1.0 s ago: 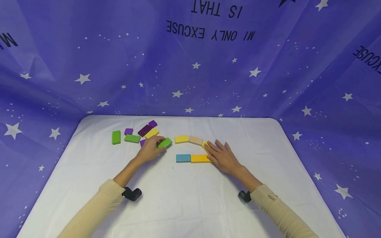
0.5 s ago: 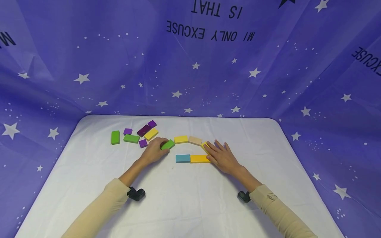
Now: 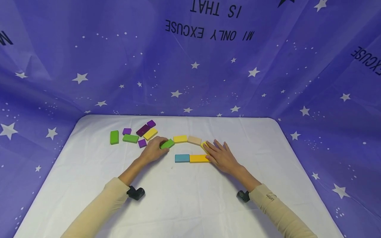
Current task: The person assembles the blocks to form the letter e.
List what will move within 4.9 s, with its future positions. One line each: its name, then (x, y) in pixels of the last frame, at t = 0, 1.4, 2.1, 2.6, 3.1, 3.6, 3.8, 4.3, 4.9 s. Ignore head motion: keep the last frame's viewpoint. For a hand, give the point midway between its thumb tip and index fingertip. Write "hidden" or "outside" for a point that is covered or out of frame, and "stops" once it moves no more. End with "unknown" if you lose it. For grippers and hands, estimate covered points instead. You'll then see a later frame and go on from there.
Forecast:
green rectangular block: (114, 138) (114, 138) (114, 136) (115, 137) (114, 138) (139, 143) (151, 149) (165, 157) (166, 158)
left hand: (167, 145) (124, 130) (110, 135) (111, 137) (112, 139) (136, 145) (148, 150) (162, 159) (162, 159)

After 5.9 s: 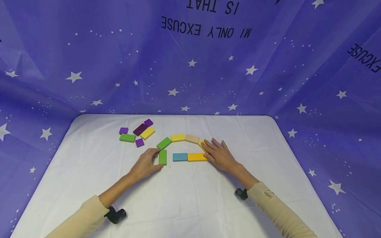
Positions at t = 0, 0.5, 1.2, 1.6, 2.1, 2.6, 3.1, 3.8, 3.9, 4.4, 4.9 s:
small purple square block: (139, 142) (139, 142) (139, 142) (143, 141) (164, 151) (169, 156) stops
left hand: (159, 158) (151, 152) (135, 142) (139, 142) (160, 152) (166, 157) (166, 158) (166, 158) (164, 156) (131, 137) (124, 138)

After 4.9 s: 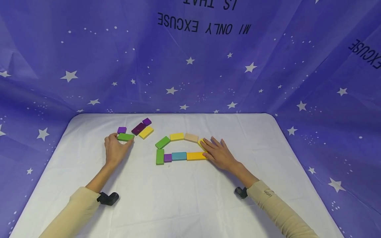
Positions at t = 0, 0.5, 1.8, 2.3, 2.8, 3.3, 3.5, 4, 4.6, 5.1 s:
light green rectangular block: (126, 137) (126, 138) (163, 173) stops
left hand: (122, 138) (122, 140) (160, 176) (159, 176) (159, 176) (159, 175) (159, 175) (159, 175) (156, 172) (141, 145)

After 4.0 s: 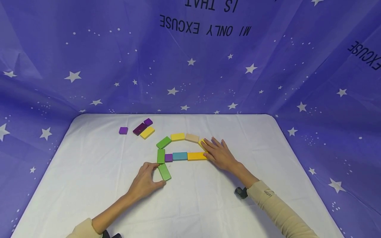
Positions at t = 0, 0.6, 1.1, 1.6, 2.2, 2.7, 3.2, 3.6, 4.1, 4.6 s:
dark purple rectangular block: (140, 128) (140, 128) (140, 128) (139, 129) (140, 130) (140, 132) (139, 135) (140, 140) (154, 164) (174, 185)
left hand: (160, 174) (157, 172) (143, 145) (139, 131) (139, 130) (139, 133) (136, 136) (137, 143) (152, 167) (172, 189)

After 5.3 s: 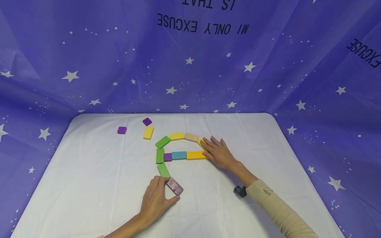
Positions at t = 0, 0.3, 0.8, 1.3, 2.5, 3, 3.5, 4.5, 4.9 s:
yellow rectangular block: (148, 133) (148, 133) (148, 133) (148, 133) (148, 133) (148, 132) (149, 132) (187, 174) (192, 185)
left hand: (172, 190) (172, 190) (173, 190) (172, 189) (149, 148) (146, 135) (145, 135) (182, 176) (186, 187)

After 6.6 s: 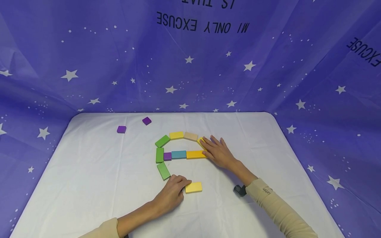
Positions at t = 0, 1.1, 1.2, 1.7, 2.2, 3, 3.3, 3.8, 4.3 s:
small purple square block: (121, 130) (121, 130) (121, 130) (121, 129) (122, 131) (160, 143) (178, 155) (199, 172) (205, 179)
left hand: (185, 187) (153, 153) (147, 148) (119, 128) (120, 130) (159, 146) (177, 159) (197, 175) (203, 182)

